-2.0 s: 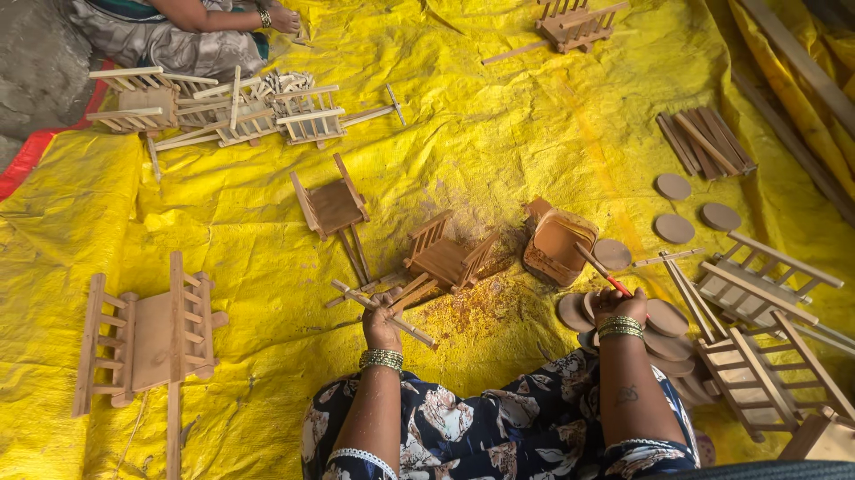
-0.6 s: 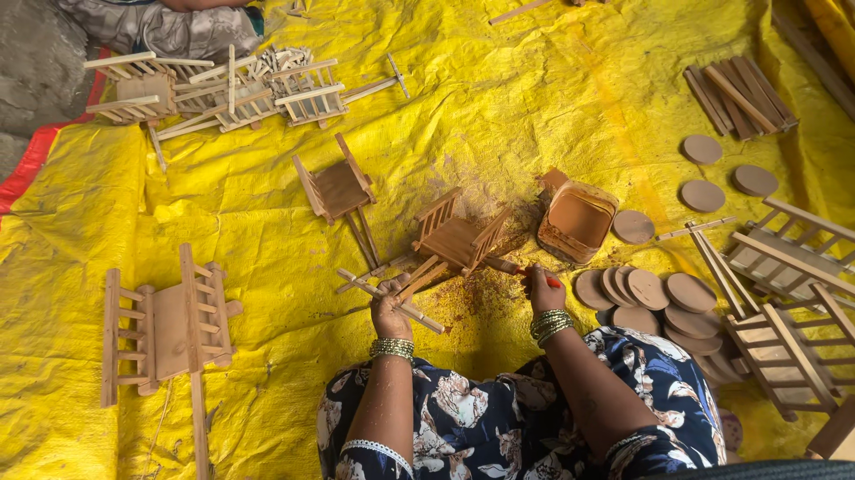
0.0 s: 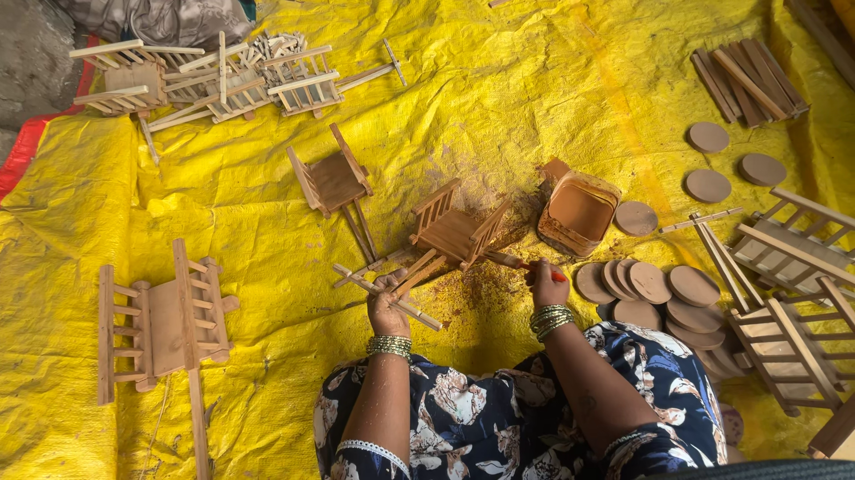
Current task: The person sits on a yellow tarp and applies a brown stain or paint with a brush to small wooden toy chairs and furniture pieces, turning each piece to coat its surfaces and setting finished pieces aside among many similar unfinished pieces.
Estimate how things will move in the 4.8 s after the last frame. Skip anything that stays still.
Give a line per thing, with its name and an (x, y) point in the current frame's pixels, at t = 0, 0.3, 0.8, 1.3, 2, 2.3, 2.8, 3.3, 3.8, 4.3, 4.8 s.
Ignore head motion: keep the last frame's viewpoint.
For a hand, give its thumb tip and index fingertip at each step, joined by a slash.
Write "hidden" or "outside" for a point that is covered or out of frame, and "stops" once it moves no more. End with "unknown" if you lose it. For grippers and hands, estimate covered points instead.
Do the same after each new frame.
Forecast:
red-handled paintbrush: (524, 265) (520, 266) (518, 265) (512, 268) (516, 266) (517, 273) (509, 279) (491, 283) (486, 295) (588, 261) (594, 229)
small stained wooden toy cart: (445, 244) (443, 244) (442, 243) (443, 244) (442, 244) (442, 243) (445, 244) (447, 243) (454, 238) (461, 235) (422, 276)
left hand: (389, 290)/(390, 280) (388, 290)/(388, 280) (388, 293)/(388, 280) (387, 291)/(387, 280) (387, 292)/(387, 281) (388, 292)/(387, 281) (392, 290)/(391, 280) (395, 280)/(400, 273) (418, 271)/(426, 260) (445, 270)/(448, 263) (410, 296)/(415, 274)
right hand: (542, 250)/(525, 257) (540, 249)/(522, 257) (545, 255)/(528, 258) (530, 252)/(515, 258) (534, 252)/(517, 258) (540, 254)/(523, 261) (512, 275)/(509, 276) (510, 282)/(501, 284) (510, 280)/(496, 291) (617, 249)/(599, 258) (588, 223)/(590, 225)

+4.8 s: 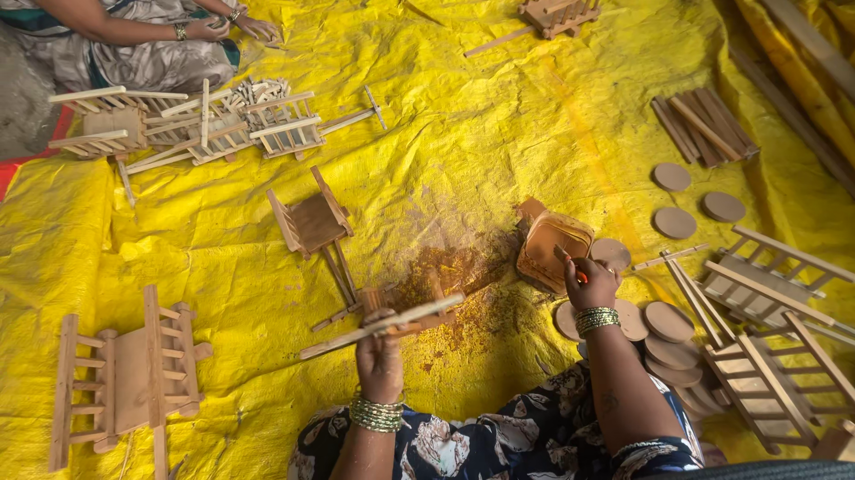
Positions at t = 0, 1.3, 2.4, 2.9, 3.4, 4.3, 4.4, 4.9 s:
red-handled paintbrush: (570, 264) (630, 279) (600, 289) (598, 289) (609, 275) (600, 275) (551, 304) (526, 283)
small stained wooden toy cart: (403, 315) (389, 350) (391, 353) (392, 352) (395, 352) (429, 305) (438, 300) (450, 297)
left hand: (392, 336)/(397, 314) (349, 333)/(357, 319) (353, 336)/(357, 320) (352, 337)/(356, 321) (366, 330)/(358, 312) (410, 277)/(413, 267) (423, 273)/(430, 267) (435, 268)/(437, 265)
right hand: (565, 258)/(567, 260) (641, 269)/(638, 274) (589, 288)/(587, 286) (591, 287)/(587, 286) (627, 263)/(616, 269) (643, 301)/(619, 284) (578, 320)/(559, 308) (537, 302)/(531, 292)

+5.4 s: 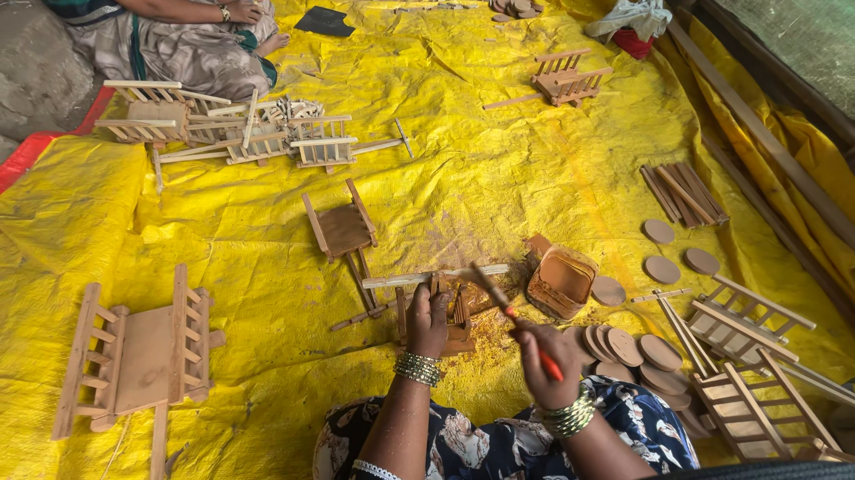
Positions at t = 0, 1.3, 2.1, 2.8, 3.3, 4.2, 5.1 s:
red-handled paintbrush: (512, 316) (531, 290) (571, 289) (558, 308) (534, 300) (577, 312) (565, 326)
small stained wooden toy cart: (453, 321) (458, 326) (461, 327) (459, 325) (459, 321) (471, 304) (473, 303)
left hand: (443, 293)/(441, 281) (450, 304)/(458, 296) (448, 302)/(458, 297) (449, 304)/(452, 291) (453, 300)/(456, 288) (478, 298)/(478, 289) (478, 301)/(478, 296)
right hand: (526, 332)/(521, 323) (554, 292)/(539, 289) (586, 309)/(569, 298) (578, 332)/(562, 316) (551, 325)/(536, 308) (587, 333)/(580, 321) (594, 345)/(578, 330)

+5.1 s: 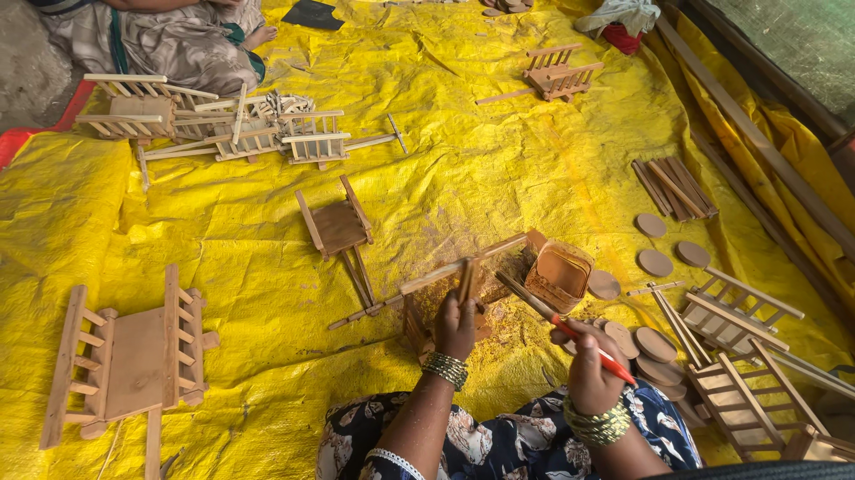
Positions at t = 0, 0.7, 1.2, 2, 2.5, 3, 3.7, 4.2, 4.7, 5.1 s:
red-handled paintbrush: (558, 321) (559, 329) (525, 376) (500, 364) (518, 351) (524, 351) (526, 349) (514, 367) (528, 335) (536, 311)
small stained wooden toy cart: (466, 300) (419, 309) (417, 332) (426, 326) stops
left hand: (471, 298)/(471, 293) (421, 300)/(419, 297) (425, 306)/(414, 305) (437, 308)/(426, 304) (433, 309)/(423, 304) (435, 309)/(426, 303) stops
right hand: (588, 340)/(571, 325) (586, 339)/(569, 330) (545, 400)/(537, 377) (517, 380)/(504, 369) (534, 368)/(519, 359) (547, 366)/(528, 355) (545, 371)/(529, 355) (532, 389)/(521, 376) (542, 352)/(532, 338) (547, 326)/(538, 316)

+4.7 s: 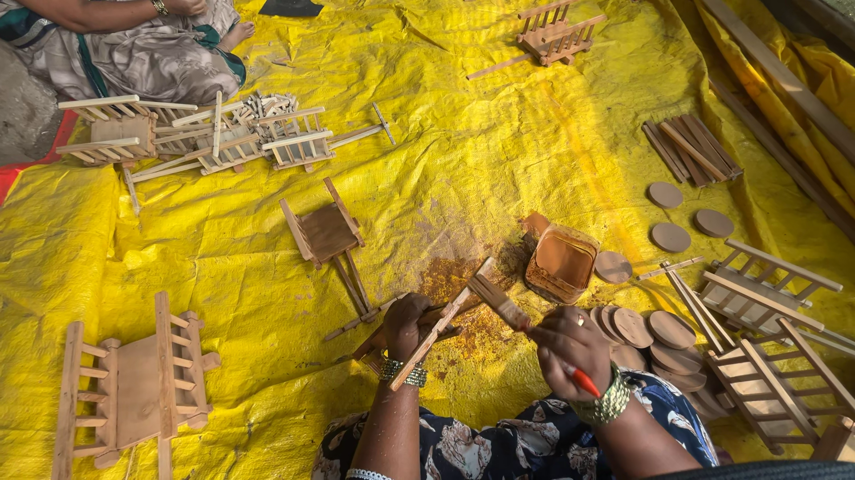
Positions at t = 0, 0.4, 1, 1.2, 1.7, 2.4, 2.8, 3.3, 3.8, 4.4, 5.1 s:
red-handled paintbrush: (529, 328) (538, 301) (535, 319) (526, 311) (504, 315) (555, 267) (548, 309) (548, 293) (551, 303) (581, 306) (489, 343)
small stained wooden toy cart: (430, 324) (433, 323) (429, 321) (432, 323) (428, 321) (428, 319) (390, 306) (314, 303) (321, 352) (330, 361) (358, 357)
left hand: (439, 310)/(430, 301) (440, 307)/(432, 301) (437, 303)/(426, 302) (434, 303)/(432, 301) (435, 297)/(425, 297) (431, 299)/(423, 294) (370, 286)/(356, 280) (283, 267)/(286, 259) (394, 323)/(391, 311) (389, 308)/(381, 295) (424, 375)/(406, 346)
right hand: (544, 345)/(533, 331) (549, 317)/(540, 306) (554, 331)/(540, 321) (547, 320)/(531, 311) (516, 334)/(506, 320) (592, 287)/(566, 271) (567, 313)/(549, 302) (571, 299)/(554, 291) (576, 307)/(560, 300) (586, 302)/(574, 301) (493, 352)/(485, 337)

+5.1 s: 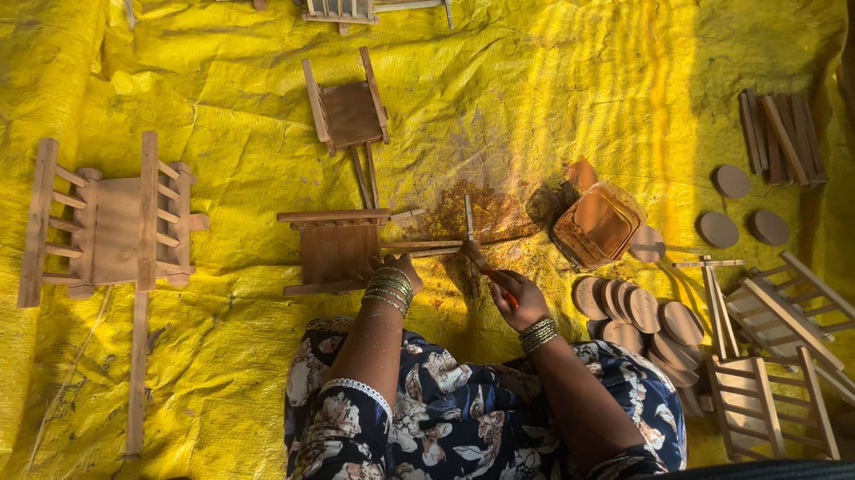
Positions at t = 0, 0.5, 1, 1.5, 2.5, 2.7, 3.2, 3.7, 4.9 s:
red-handled paintbrush: (492, 276) (497, 304) (515, 299) (511, 295) (507, 311) (498, 314) (506, 313) (497, 309) (518, 294)
small stained wooden toy cart: (354, 251) (362, 252) (359, 259) (357, 257) (351, 259) (352, 258) (354, 260) (354, 257) (368, 264)
left hand: (415, 286)/(404, 254) (422, 286)/(416, 258) (428, 289)/(422, 260) (425, 288)/(419, 262) (426, 291)/(417, 263) (428, 290)/(416, 262) (430, 292)/(419, 264) (407, 299)/(397, 285) (438, 287)/(425, 282)
right hand: (492, 285)/(490, 268) (500, 310)/(497, 303) (520, 299)/(516, 294) (521, 289)/(515, 289) (510, 315)/(507, 309) (503, 319)/(501, 313) (504, 320)/(502, 311) (499, 316)/(495, 304) (514, 300)/(511, 289)

